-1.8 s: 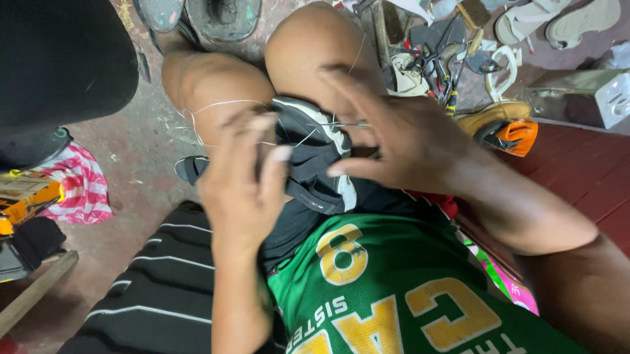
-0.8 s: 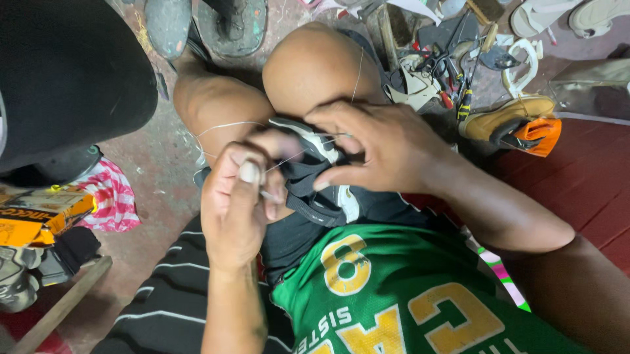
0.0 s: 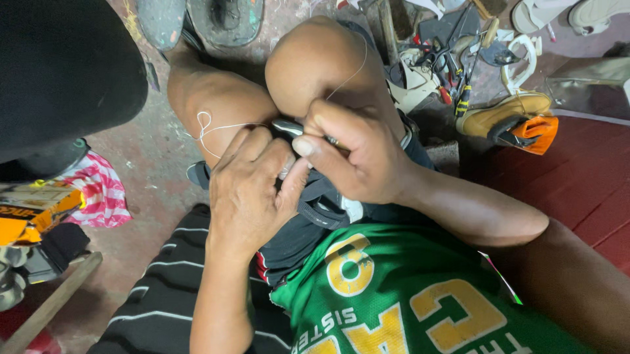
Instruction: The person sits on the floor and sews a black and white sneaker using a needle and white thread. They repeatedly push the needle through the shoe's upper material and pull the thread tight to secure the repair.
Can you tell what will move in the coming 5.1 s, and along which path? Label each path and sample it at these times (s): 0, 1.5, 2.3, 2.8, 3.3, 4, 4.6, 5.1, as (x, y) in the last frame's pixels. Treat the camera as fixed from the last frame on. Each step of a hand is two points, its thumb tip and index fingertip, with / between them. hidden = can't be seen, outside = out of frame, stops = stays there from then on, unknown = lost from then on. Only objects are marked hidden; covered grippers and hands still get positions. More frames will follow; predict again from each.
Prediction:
black and white shoe: (320, 182) (313, 168) (314, 162) (304, 159) stops
sewing awl needle: (333, 141) (315, 65) (357, 142) (344, 152) (323, 157) (321, 150) (332, 143) (334, 143)
left hand: (309, 158)/(287, 162) (270, 153)/(250, 153) (336, 163)/(291, 128) (337, 173)/(288, 142) (287, 152)/(281, 146) (291, 150)/(278, 141) (293, 150)/(289, 134) (295, 145)/(289, 133)
right hand: (303, 140)/(323, 145) (306, 85)/(320, 106) (366, 149)/(354, 130) (373, 159)/(347, 142) (351, 158)/(320, 148) (350, 159)/(325, 152) (332, 150)/(344, 142) (320, 148)/(337, 140)

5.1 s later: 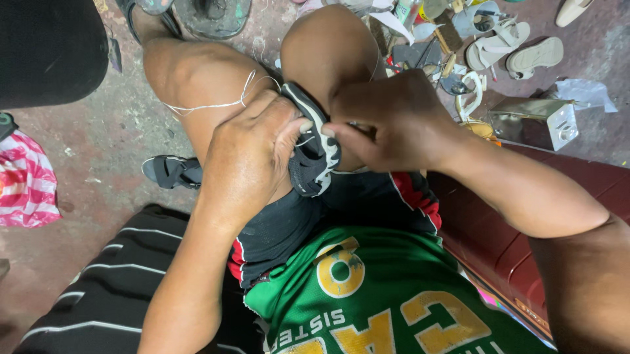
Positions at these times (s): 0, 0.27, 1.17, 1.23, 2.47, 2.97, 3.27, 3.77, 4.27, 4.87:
black and white shoe: (313, 143) (311, 145) (311, 146) (311, 142) (307, 143) (298, 134) (309, 143) (303, 149) (306, 141) (303, 135)
sewing awl needle: (345, 127) (344, 125) (337, 132) (337, 130) (349, 123) (378, 132) (387, 134) (404, 139) (333, 148) hidden
white thread: (239, 100) (262, 118) (276, 165) (281, 159) (219, 131) (220, 140) (224, 136) (216, 139) (221, 135) (221, 133)
left hand: (307, 123)/(303, 110) (232, 135)/(240, 133) (225, 174)/(239, 180) (229, 162)/(247, 169) (295, 143)/(296, 137) (341, 157)/(321, 132) (315, 148)/(308, 141) (288, 167)/(301, 117) (345, 168)/(304, 71) (334, 165)/(268, 88)
right hand: (330, 131)/(348, 124) (341, 130)/(348, 123) (342, 136)/(345, 126) (342, 138)/(344, 127) (336, 139)/(383, 114) (364, 149)/(398, 119) (345, 179)/(354, 133) (378, 156)/(379, 151) (328, 146)/(328, 139) (365, 126)/(359, 91)

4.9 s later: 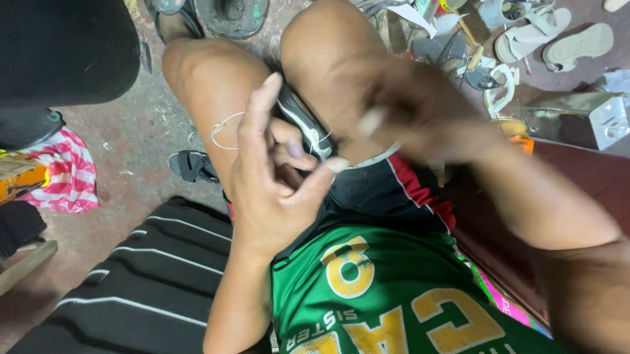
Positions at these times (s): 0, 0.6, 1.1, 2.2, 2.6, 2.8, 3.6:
sewing awl needle: hidden hidden hidden (341, 128) (374, 139) (341, 125) (356, 87)
white thread: (224, 123) (224, 119) (220, 124) (242, 135) (259, 105) (249, 116) (233, 118)
left hand: (337, 159)/(269, 78) (353, 162)/(300, 72) (351, 168)/(274, 71) (171, 145)/(158, 157) (307, 145)/(280, 119) (304, 140)/(280, 151) (310, 143)/(285, 129)
right hand: (372, 121)/(367, 84) (356, 125)/(356, 114) (468, 91)/(456, 83) (313, 153)/(311, 97) (366, 177)/(349, 81) (320, 176)/(313, 91) (339, 120)/(341, 124)

